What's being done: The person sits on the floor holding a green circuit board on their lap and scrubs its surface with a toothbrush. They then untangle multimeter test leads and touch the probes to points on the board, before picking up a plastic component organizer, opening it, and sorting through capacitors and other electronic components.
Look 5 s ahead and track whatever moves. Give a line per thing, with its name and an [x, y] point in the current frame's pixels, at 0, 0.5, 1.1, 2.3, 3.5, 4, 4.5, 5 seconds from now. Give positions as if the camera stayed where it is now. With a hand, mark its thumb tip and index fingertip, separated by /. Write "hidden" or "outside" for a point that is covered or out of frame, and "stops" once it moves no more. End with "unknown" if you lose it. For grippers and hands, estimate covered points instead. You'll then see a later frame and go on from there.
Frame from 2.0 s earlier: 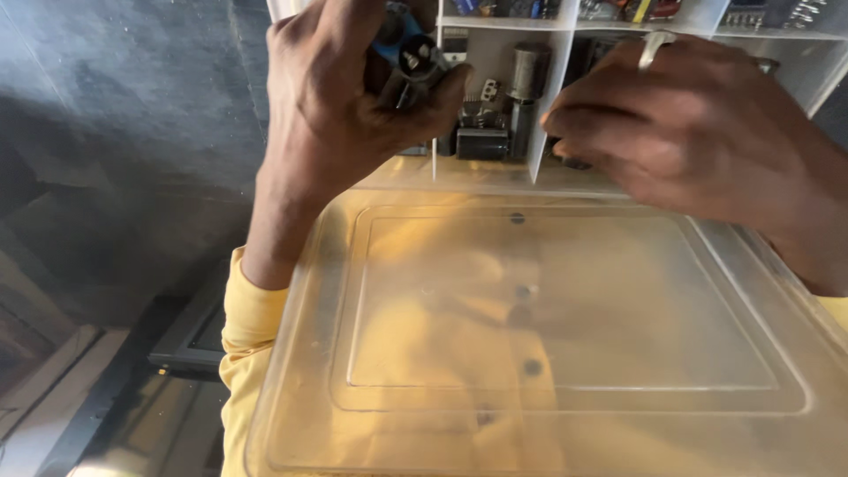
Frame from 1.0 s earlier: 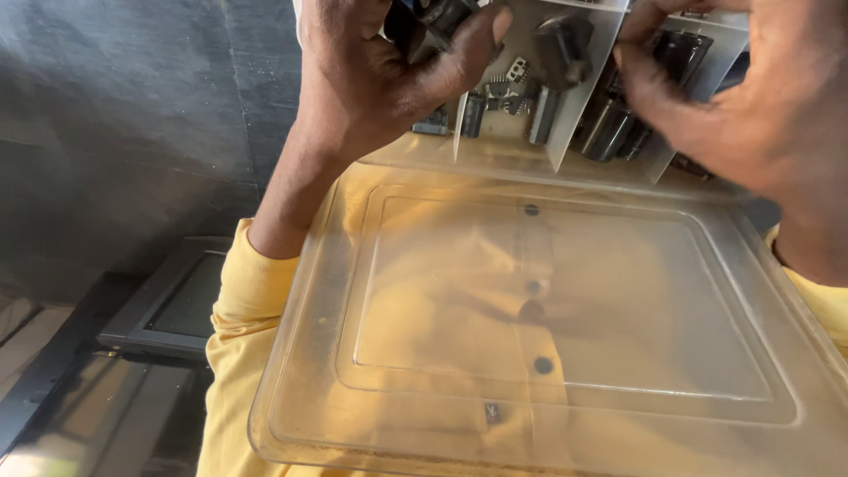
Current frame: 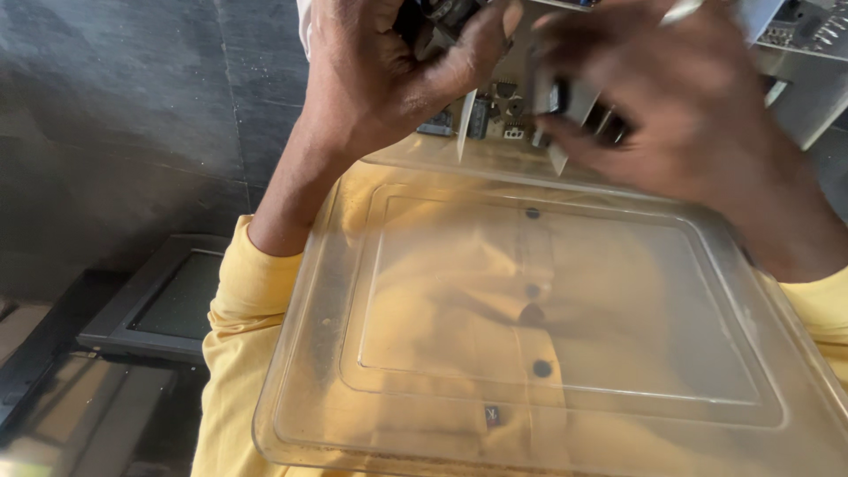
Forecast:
bunch of blue and black capacitors: [440, 20] [442, 28] [474, 69] [475, 68] [369, 67] [405, 75] [430, 85] [437, 84]
large black capacitor with grey stripe: [553, 95] [669, 32] [600, 39] [540, 71] [443, 51] [483, 58] [502, 74] [504, 75]
dark brown cylindrical capacitor: [579, 59] [579, 59] [579, 59] [579, 59] [579, 59] [576, 79] [722, 67] [671, 66]
left hand: [489, 16]/[455, 29] [500, 39]/[464, 8] [516, 88]/[508, 46] [532, 112]/[528, 37] [440, 76]/outside [486, 88]/outside [511, 101]/[479, 40] [507, 104]/[489, 49]
right hand: [551, 111]/[566, 60] [641, 84]/[672, 9] [579, 95]/[588, 50] [546, 101]/[568, 46] [568, 138]/[609, 61] [558, 117]/[603, 80] [651, 121]/[727, 36] [618, 110]/[641, 39]

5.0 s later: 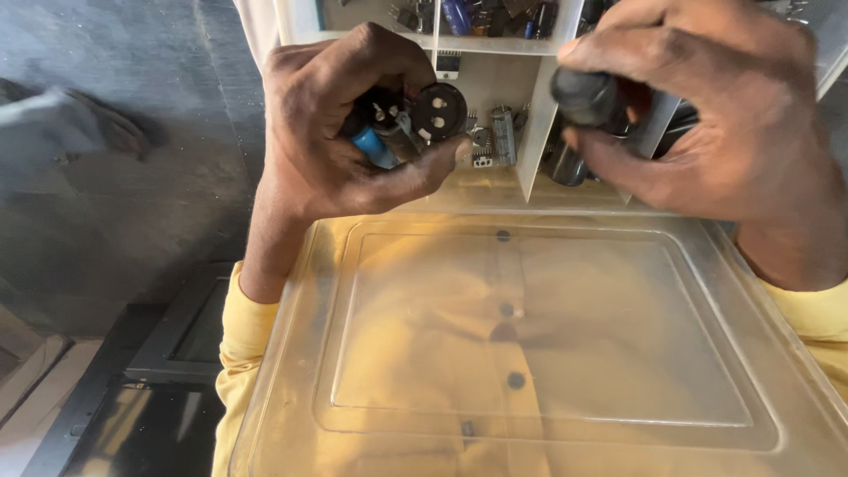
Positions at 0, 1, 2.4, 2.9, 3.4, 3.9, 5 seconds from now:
bunch of blue and black capacitors: [379, 127] [384, 144] [382, 131] [388, 135] [390, 125] [387, 121] [378, 111]
dark brown cylindrical capacitor: [587, 97] [488, 172] stops
large glossy black capacitor: [568, 163] [568, 163] [568, 163] [568, 163] [568, 163] [567, 175] [486, 123]
black capacitor with silver stripe: hidden [633, 3] [633, 3] outside outside hidden hidden
left hand: [454, 134]/[422, 88] [410, 137]/[408, 97] [436, 127]/[389, 112] [447, 126]/[394, 104] [449, 114]/[398, 102] [422, 109]/[391, 93] [422, 110]/[398, 75]
right hand: [575, 123]/[578, 56] [496, 210]/[487, 146] [635, 79]/outside [731, 13]/outside [677, 44]/outside [643, 177]/[568, 164] [505, 126]/[521, 106]

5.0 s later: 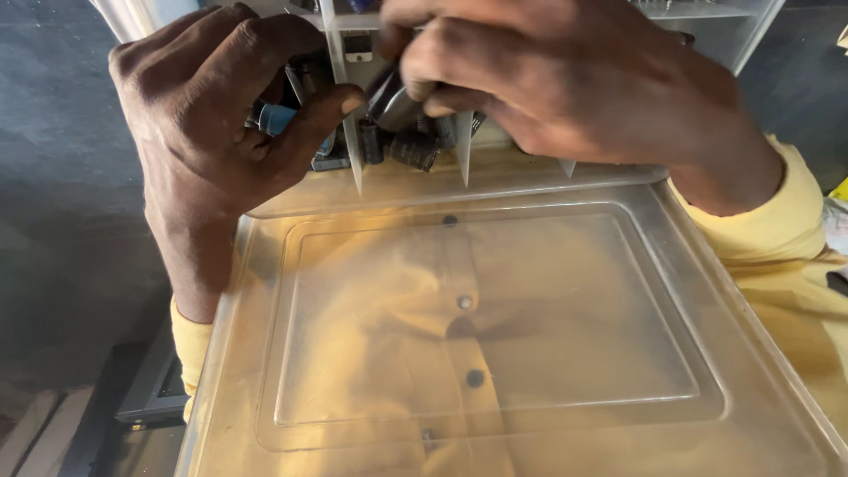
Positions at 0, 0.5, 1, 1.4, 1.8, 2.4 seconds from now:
bunch of blue and black capacitors: [286, 103] [283, 101] [277, 106] [275, 112] [267, 109] [266, 109]
large glossy black capacitor: [395, 97] [418, 64] [390, 90] stops
medium black capacitor: hidden hidden hidden hidden [551, 120] [484, 143]
left hand: [338, 96]/[300, 59] [339, 87]/[296, 61] [318, 90]/[285, 63] [281, 100]/[266, 64] [276, 81]/[250, 55] [277, 80]/[249, 50]
right hand: [426, 99]/[434, 73] [474, 78]/[469, 62] [657, 77]/[658, 61] [582, 173]/[640, 149] [579, 159]/[589, 95] [638, 101]/[638, 57]

